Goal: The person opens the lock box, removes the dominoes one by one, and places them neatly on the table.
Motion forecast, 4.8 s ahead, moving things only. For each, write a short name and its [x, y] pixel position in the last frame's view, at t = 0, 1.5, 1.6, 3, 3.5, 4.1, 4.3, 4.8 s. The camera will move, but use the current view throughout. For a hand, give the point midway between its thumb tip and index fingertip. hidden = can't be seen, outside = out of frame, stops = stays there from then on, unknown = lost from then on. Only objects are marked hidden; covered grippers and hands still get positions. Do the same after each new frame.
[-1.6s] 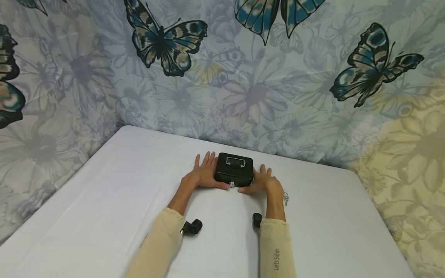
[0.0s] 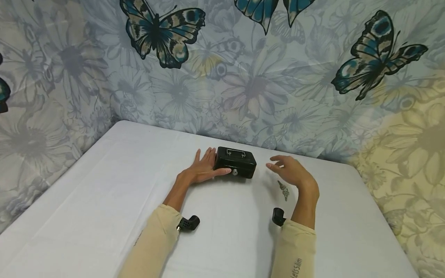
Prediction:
small silver keys on a ring: [284, 190] [283, 190] [283, 189] [248, 182] [237, 181] [235, 179] stops
right hand: [275, 163] [292, 191] [292, 191] [258, 185] [247, 185] [243, 181] stops

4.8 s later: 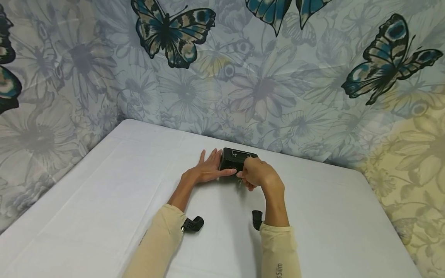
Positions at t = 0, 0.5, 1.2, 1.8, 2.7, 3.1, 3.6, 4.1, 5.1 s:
right hand: [248, 182] [247, 181] [248, 179] [246, 182] [246, 179] [253, 182] [270, 161] [265, 164] [255, 168]

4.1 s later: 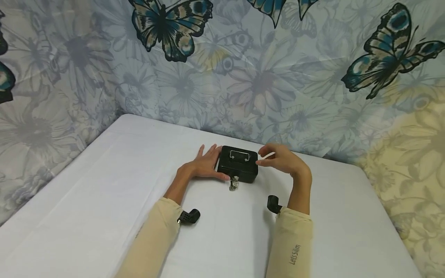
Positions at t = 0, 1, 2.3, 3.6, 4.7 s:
right hand: [263, 159] [253, 164] [255, 163] [266, 136] [268, 142]

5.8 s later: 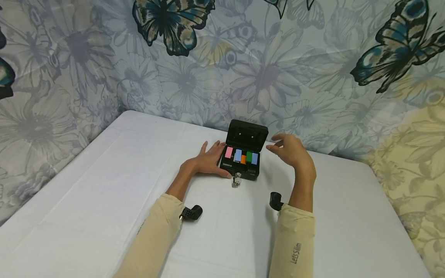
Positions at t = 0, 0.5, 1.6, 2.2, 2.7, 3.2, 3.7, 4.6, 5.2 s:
green domino: [249, 157] [249, 157] [249, 157] [250, 152] [247, 153] [257, 147] [276, 161] [275, 171] [275, 172]
right hand: [275, 144] [272, 144] [260, 148] [255, 153] [253, 153] [263, 148] [282, 159] [282, 170] [283, 171]

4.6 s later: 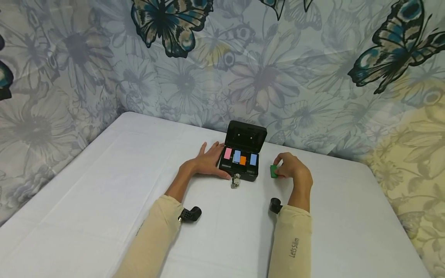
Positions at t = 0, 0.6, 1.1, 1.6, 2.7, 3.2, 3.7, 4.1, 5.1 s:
right hand: [281, 170] [281, 172] [280, 173] [279, 173] [262, 151] [258, 151] stops

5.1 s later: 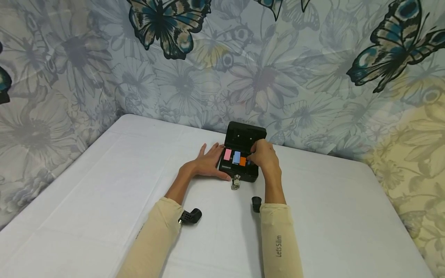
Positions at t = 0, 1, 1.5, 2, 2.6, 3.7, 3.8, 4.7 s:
light blue domino: hidden [268, 155] [283, 170] [279, 173] [277, 173] [278, 174] [278, 174] hidden
right hand: [256, 155] [277, 151] [292, 167] [288, 171] [286, 172] [284, 166] [281, 164] [254, 154]

